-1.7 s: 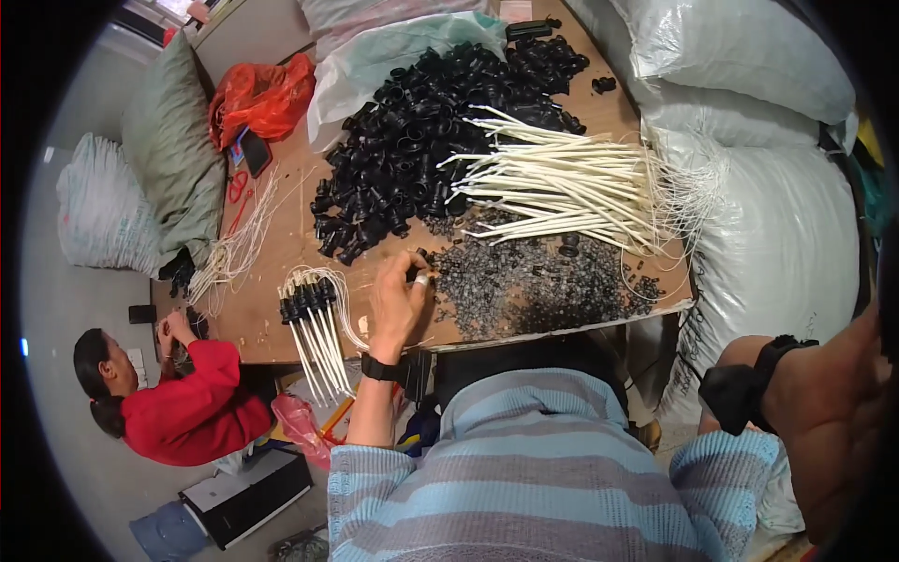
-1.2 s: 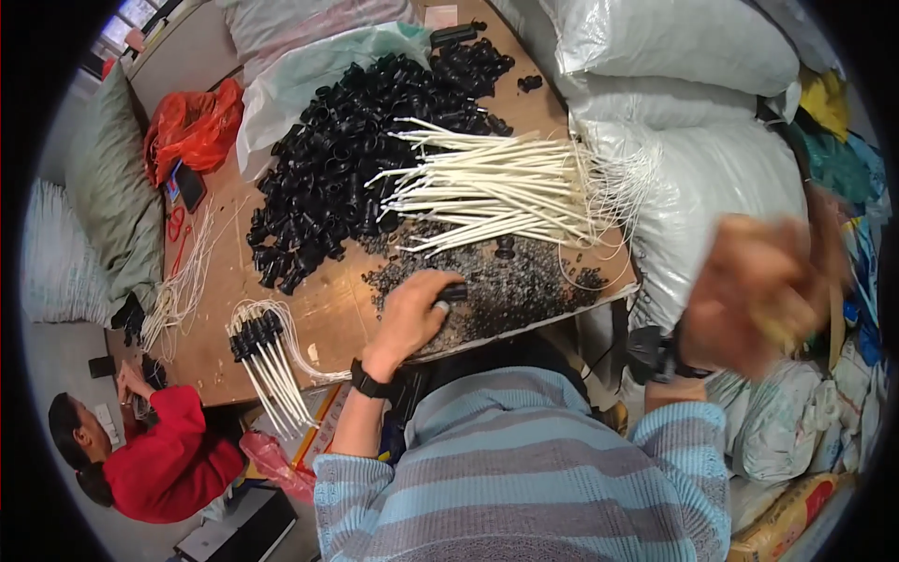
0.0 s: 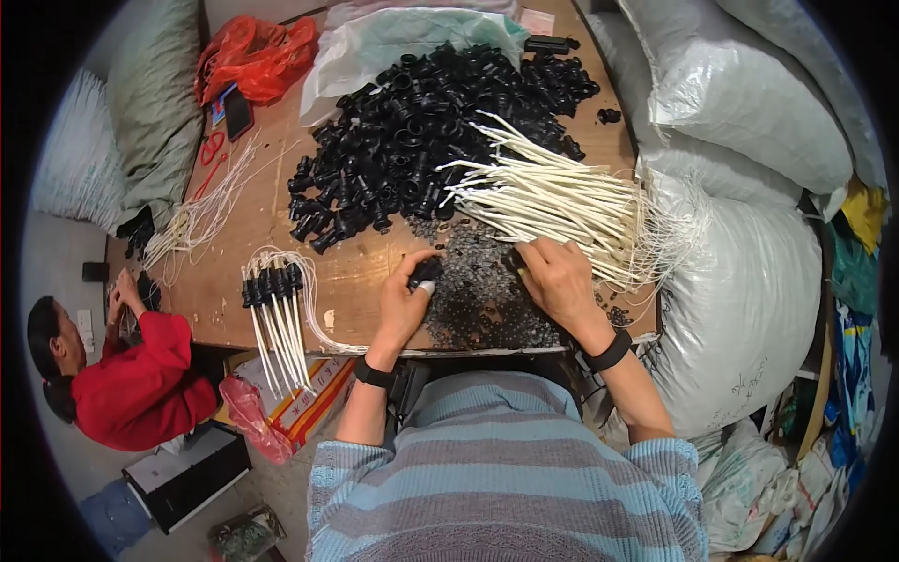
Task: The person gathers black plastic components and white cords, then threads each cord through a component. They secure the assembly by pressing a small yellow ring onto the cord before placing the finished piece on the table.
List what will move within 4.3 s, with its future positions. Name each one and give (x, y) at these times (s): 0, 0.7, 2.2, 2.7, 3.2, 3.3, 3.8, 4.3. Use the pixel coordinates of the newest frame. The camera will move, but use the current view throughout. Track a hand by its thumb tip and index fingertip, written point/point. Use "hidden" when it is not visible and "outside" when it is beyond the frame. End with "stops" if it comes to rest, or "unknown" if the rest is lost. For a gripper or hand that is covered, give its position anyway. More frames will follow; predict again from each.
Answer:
black plastic socket: (426, 271) (417, 257) (434, 283) (450, 291) (458, 308) (455, 303) (449, 307) (470, 312)
white sleeved cord: hidden (518, 259) (452, 251) (474, 276) (396, 331) (386, 323) (388, 320) (439, 325)
left hand: (425, 285)/(432, 256) (412, 266)/(422, 237) (451, 295)/(446, 282) (440, 308)/(451, 279) (456, 322)/(468, 290) (455, 310)/(461, 290) (456, 308)/(458, 298) (423, 287)/(432, 271)
right hand: (529, 269)/(520, 249) (550, 269)/(550, 263) (464, 316)/(465, 294) (484, 296)/(480, 289) (478, 311)/(475, 302) (478, 307)/(478, 301) stops

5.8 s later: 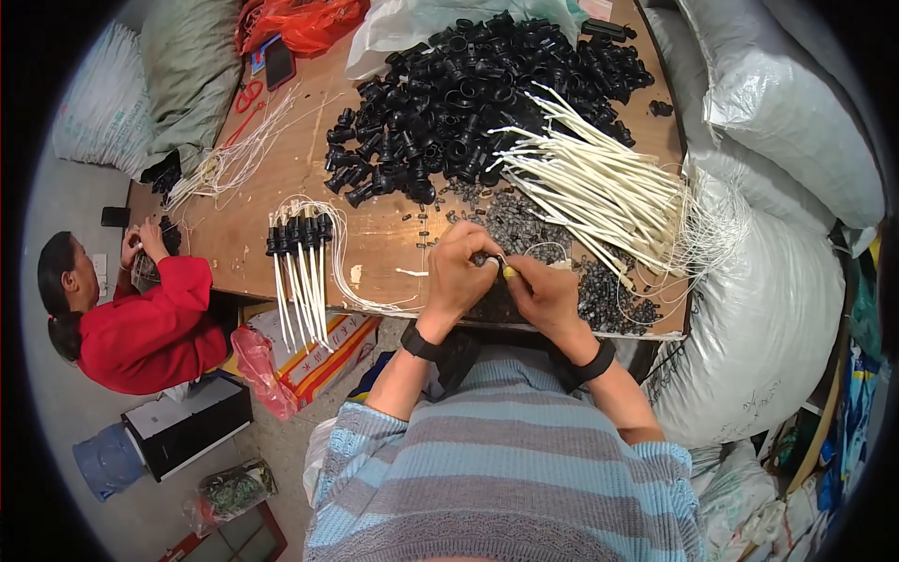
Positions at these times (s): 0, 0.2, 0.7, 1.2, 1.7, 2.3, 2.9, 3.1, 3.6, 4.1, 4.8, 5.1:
black plastic socket: hidden hidden hidden (515, 271) (520, 271) (389, 240) (340, 239) stops
white sleeved cord: (420, 274) (418, 287) (421, 252) (555, 264) (426, 286) (335, 302) (335, 286) stops
black plastic socket: hidden hidden hidden hidden hidden hidden (431, 191) (438, 180) (457, 207) (457, 230) (435, 235) (465, 246)
white sleeved cord: hidden hidden hidden hidden hidden hidden (562, 224) (544, 223) (537, 229) (518, 255) (453, 211) (486, 221)
left hand: (487, 256)/(494, 249) (485, 257)/(486, 251) (484, 259)/(489, 253) (505, 283)/(518, 260) (508, 283)/(519, 263) (390, 247)/(385, 231) (426, 202)/(423, 173) (436, 210)/(446, 186) (454, 217)/(467, 193) (446, 236)/(463, 220) (442, 238)/(445, 232) (473, 258)/(475, 244)
right hand: (510, 273)/(506, 260) (506, 278)/(506, 266) (516, 274)/(535, 268) (549, 281)/(538, 262) (525, 278)/(527, 252) (554, 236)/(558, 219) (601, 257)/(605, 249) (590, 247)/(595, 236) (573, 270)/(566, 253) (572, 288)/(553, 264) (603, 273)/(611, 275) (506, 289)/(520, 275)

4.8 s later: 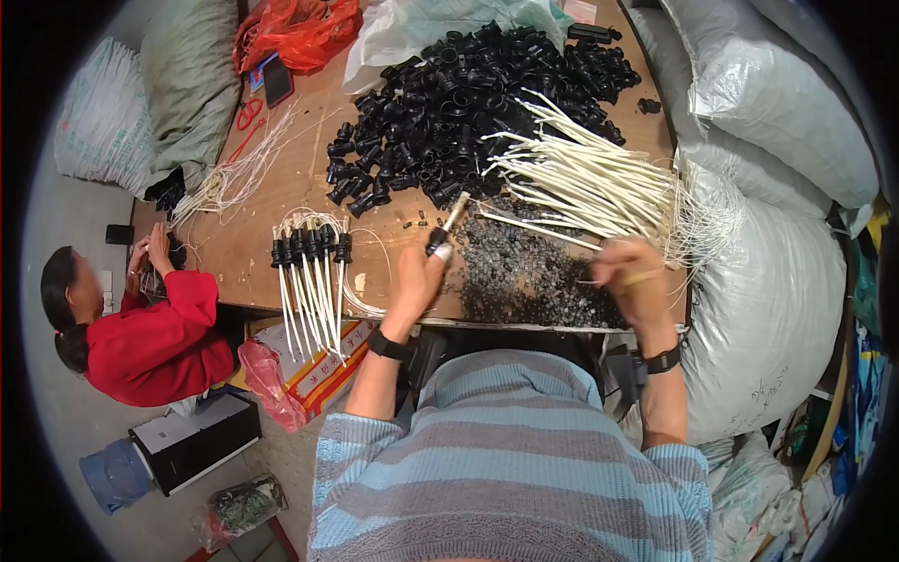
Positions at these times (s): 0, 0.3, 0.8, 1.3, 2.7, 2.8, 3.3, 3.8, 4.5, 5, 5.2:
black plastic socket: (437, 240) (466, 250) (481, 260) (498, 275) hidden hidden (498, 262) (485, 267) (505, 280) (513, 273) (514, 273)
white sleeved cord: (454, 215) (486, 225) (503, 241) (520, 263) (479, 298) (481, 290) (435, 286) (429, 296) (546, 259) (553, 260) (430, 295)
left hand: (444, 243)/(446, 238) (474, 262)/(477, 248) (476, 276)/(487, 249) (477, 286)/(499, 260) (414, 232)/(419, 218) (459, 244)/(460, 233) (503, 259)/(504, 235) (492, 264)/(496, 246) (503, 290)/(512, 275) (504, 272)/(519, 239) (497, 270)/(508, 245)
right hand: (600, 266)/(608, 268) (507, 289)/(521, 275) (523, 280)/(520, 268) (518, 279)/(515, 269) (531, 268)/(529, 266) (533, 263)/(529, 260) (519, 263)/(515, 261) (520, 271)/(518, 266) (521, 291)/(513, 265) (529, 276)/(535, 272) (521, 280)/(530, 272)

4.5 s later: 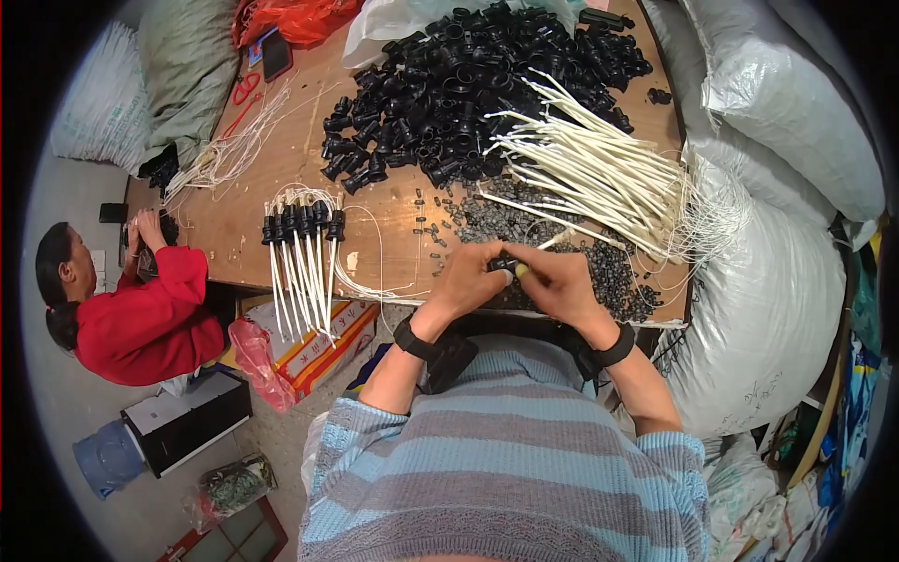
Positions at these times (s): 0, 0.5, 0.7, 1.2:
white sleeved cord: (545, 244) (552, 246) (422, 278) (541, 248)
left hand: (499, 275)/(509, 259) (500, 256)/(517, 223) (493, 254)/(505, 228) (502, 270)/(517, 241)
right hand: (517, 276)/(510, 250) (526, 261)/(533, 257) (518, 266)/(528, 258) (530, 271)/(523, 249)

